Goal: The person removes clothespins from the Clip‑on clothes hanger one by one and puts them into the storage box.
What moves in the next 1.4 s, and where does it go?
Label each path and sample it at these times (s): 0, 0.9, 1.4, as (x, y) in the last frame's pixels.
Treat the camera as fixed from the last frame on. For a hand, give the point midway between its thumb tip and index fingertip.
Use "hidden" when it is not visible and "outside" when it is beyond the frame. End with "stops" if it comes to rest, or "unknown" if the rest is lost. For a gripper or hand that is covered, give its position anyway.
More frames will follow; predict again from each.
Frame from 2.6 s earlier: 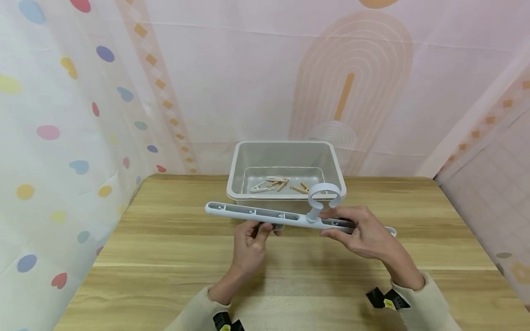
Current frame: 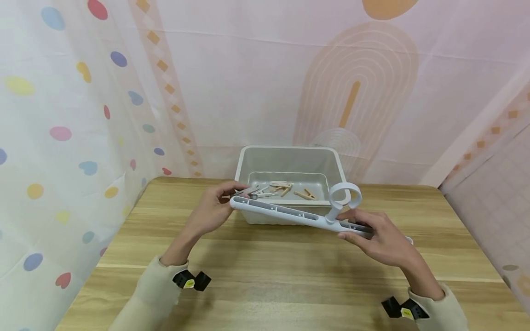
light gray clothespin: (241, 193) (249, 164) (256, 156)
left hand: (237, 194) (242, 168) (249, 159)

